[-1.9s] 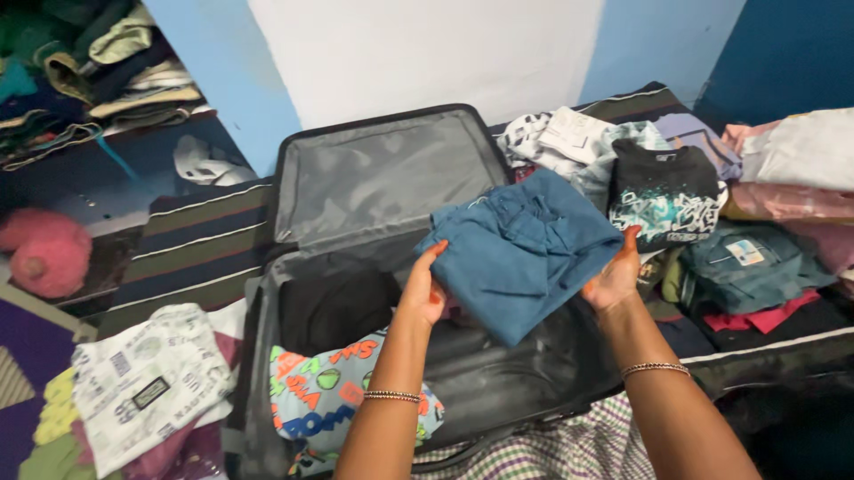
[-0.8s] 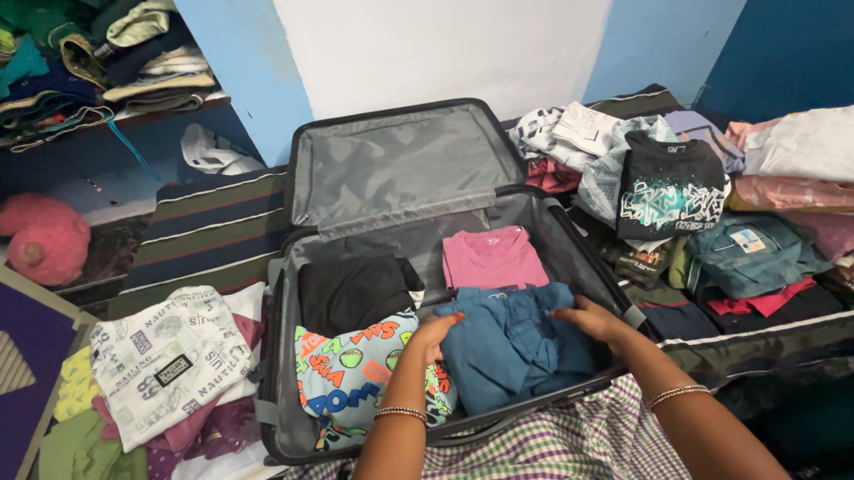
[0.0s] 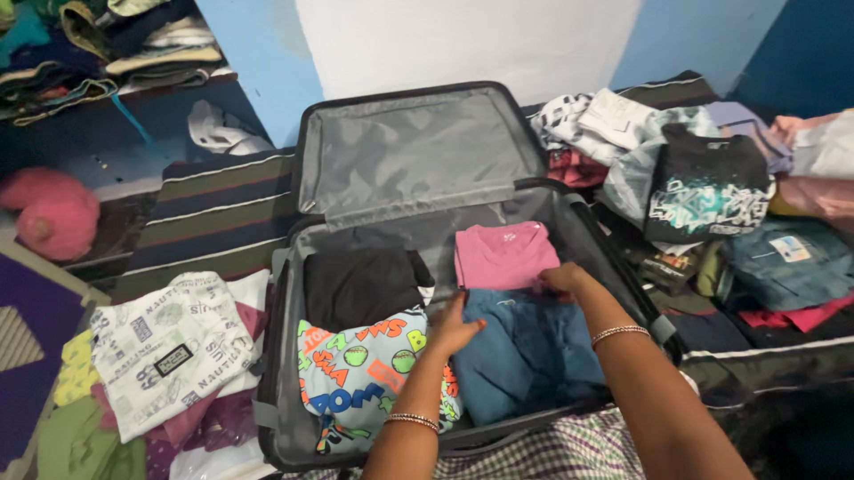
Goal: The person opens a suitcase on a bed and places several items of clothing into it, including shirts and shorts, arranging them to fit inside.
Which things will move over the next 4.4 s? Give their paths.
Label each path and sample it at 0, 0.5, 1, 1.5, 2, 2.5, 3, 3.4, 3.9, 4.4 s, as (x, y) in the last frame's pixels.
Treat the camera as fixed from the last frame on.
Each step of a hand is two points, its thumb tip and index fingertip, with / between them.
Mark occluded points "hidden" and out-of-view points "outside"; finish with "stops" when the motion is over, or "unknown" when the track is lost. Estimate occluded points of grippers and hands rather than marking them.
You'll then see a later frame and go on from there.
black graffiti-print T-shirt: (710, 189) (710, 189) (710, 189) (710, 189) (710, 189) (710, 189) (710, 189) (705, 185) (709, 208) (727, 230)
left hand: (481, 320)/(459, 289) (487, 329)/(466, 295) (481, 344)/(470, 297) (502, 367)/(488, 298) (493, 373)/(487, 300) (606, 269)/(605, 243) (676, 238)/(647, 206) (673, 237)/(630, 221) (683, 226)/(664, 219) (687, 241)/(680, 224)
right hand: (535, 275)/(548, 285) (531, 264)/(551, 245) (572, 328)/(564, 297) (551, 354)/(522, 301) (544, 360)/(519, 304) (638, 251)/(626, 245) (693, 246)/(677, 244) (696, 234)/(691, 244) (692, 260)/(678, 259) (767, 271)/(745, 246)

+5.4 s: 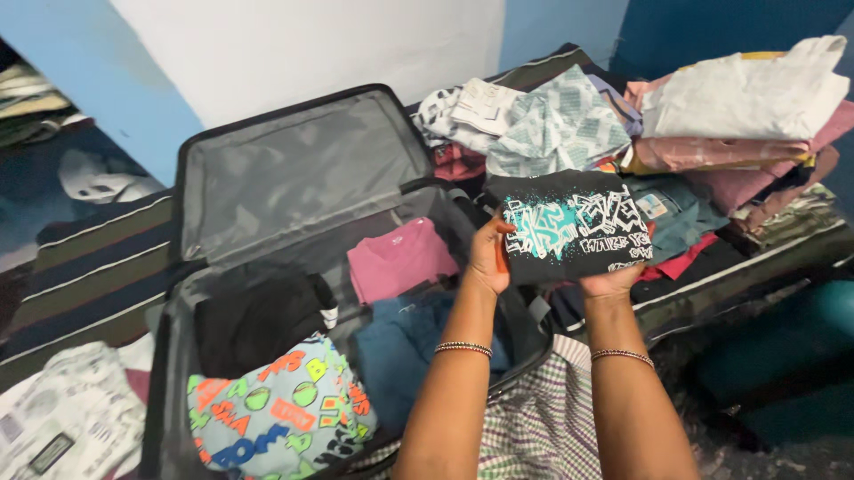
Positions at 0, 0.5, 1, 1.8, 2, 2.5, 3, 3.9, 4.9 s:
black graffiti-print T-shirt: (571, 227) (468, 247) (364, 287) (235, 318) (231, 325) (234, 327) (244, 327) (235, 322) (235, 322)
left hand: (510, 227)/(521, 196) (405, 255)/(416, 230) (297, 301)/(308, 267) (177, 318)/(194, 302) (181, 327)/(191, 303) (194, 329)/(185, 303) (214, 350)/(183, 310) (261, 351)/(223, 311) (345, 326)/(328, 301)
right hand: (654, 219)/(618, 190) (570, 225)/(512, 202) (460, 240)/(408, 234) (305, 271)/(289, 277) (295, 290)/(278, 280) (289, 312)/(272, 290) (288, 312)/(295, 289) (269, 344)/(257, 309) (362, 321)/(355, 286)

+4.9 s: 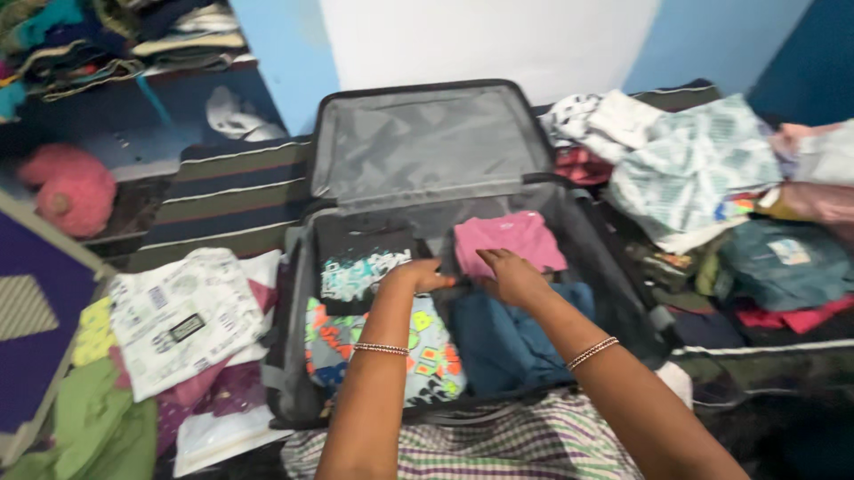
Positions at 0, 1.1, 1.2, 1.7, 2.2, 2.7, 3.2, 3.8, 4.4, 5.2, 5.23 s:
denim shirt with tag: (790, 264) (790, 264) (790, 264) (805, 280) (751, 323) (762, 327) (797, 335) (744, 268) (547, 297) (541, 322) (541, 322)
left hand: (454, 284)/(438, 261) (735, 309)/(716, 301) (732, 312)/(716, 306) (719, 302)/(712, 298) (711, 297)/(705, 294) (727, 306)/(693, 279) (721, 291)/(721, 294) (670, 237)/(692, 215) (502, 291)/(505, 259) (503, 309)/(479, 272) (510, 313)/(485, 271)
right hand: (480, 281)/(479, 249) (776, 316)/(764, 314) (772, 317)/(762, 319) (780, 304)/(770, 314) (749, 357)/(738, 360) (825, 369)/(797, 337) outside/(851, 349) (810, 300)/(789, 280) (591, 298)/(575, 284) (572, 300)/(570, 265) (565, 304)/(565, 267)

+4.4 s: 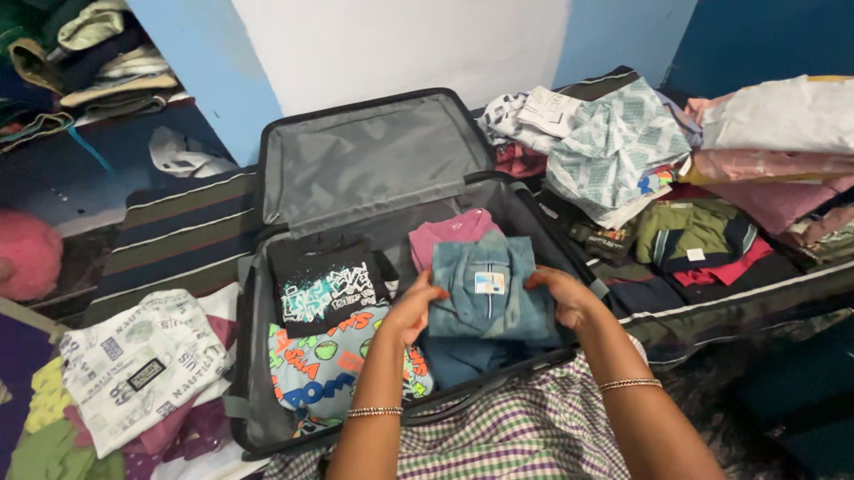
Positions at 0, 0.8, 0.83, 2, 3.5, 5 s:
denim shirt with tag: (487, 291) (488, 315) stops
left hand: (446, 292)/(447, 260) (456, 308)/(430, 277) (463, 311)/(435, 275) (481, 341)/(463, 286) (670, 304)/(653, 260) (685, 222)/(692, 234)
right hand: (531, 286)/(516, 274) (515, 290)/(508, 258) (510, 294)/(504, 260) (486, 307)/(489, 275) (709, 257)/(754, 255) (759, 259)/(741, 250)

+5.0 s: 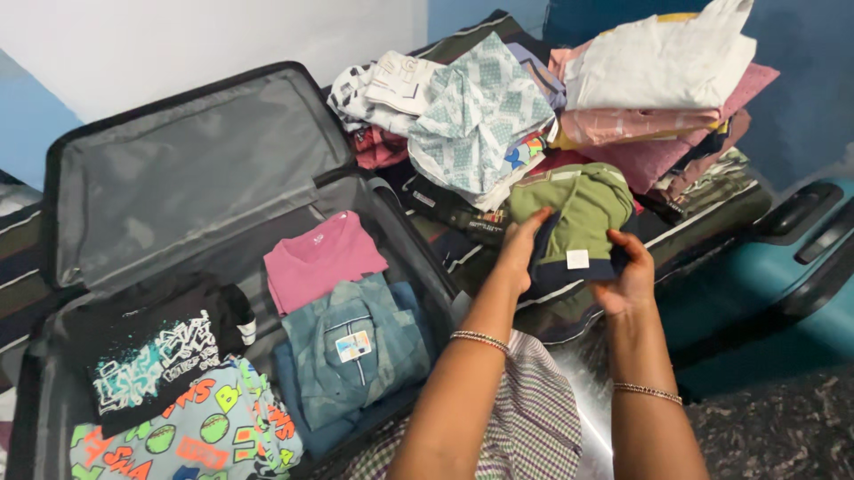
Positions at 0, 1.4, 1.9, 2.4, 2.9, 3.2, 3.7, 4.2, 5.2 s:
olive green garment with navy trim: (571, 224) (327, 261) (329, 255) (326, 254) stops
folded red garment: (560, 160) (560, 160) (560, 160) (560, 160) (560, 160) (560, 160) (560, 160) (560, 160) (579, 205)
left hand: (545, 205)/(557, 212) (305, 283)/(286, 252) (309, 282)/(275, 253) (313, 280)/(285, 251) (345, 281)/(315, 258) (347, 282)/(317, 260) (342, 291)/(314, 262) (396, 237)/(385, 194) (574, 278)/(568, 238)
right hand: (617, 232)/(600, 224) (355, 249)/(354, 225) (358, 249)/(364, 217) (356, 248)/(363, 211) (342, 268)/(341, 236) (345, 271)/(347, 241) (350, 270)/(352, 238) (398, 226)/(385, 198) (600, 251)/(611, 247)

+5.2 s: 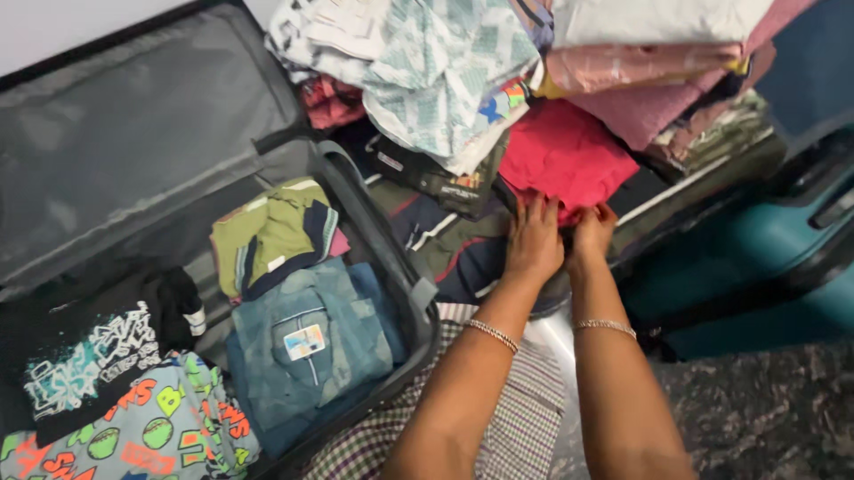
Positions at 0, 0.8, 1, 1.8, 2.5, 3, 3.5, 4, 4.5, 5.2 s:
folded red garment: (563, 157) (562, 162) (565, 171) (488, 191) (248, 274) (138, 328) (130, 333) (119, 339) stops
left hand: (557, 242)/(551, 198) (542, 198)/(543, 175) (544, 188)/(538, 167) (437, 192)/(448, 171) (208, 304)/(194, 270) (116, 360)/(70, 343) (100, 373)/(48, 350) (154, 341)/(114, 325) (158, 358)/(109, 336) (348, 198)/(325, 160)
right hand: (586, 207)/(598, 201) (579, 199)/(562, 198) (587, 201)/(578, 196) (545, 189)/(520, 181) (299, 248)/(289, 228) (171, 311)/(159, 279) (182, 316)/(177, 271) (145, 348)/(130, 314) (170, 346)/(156, 313) (337, 194)/(324, 166)

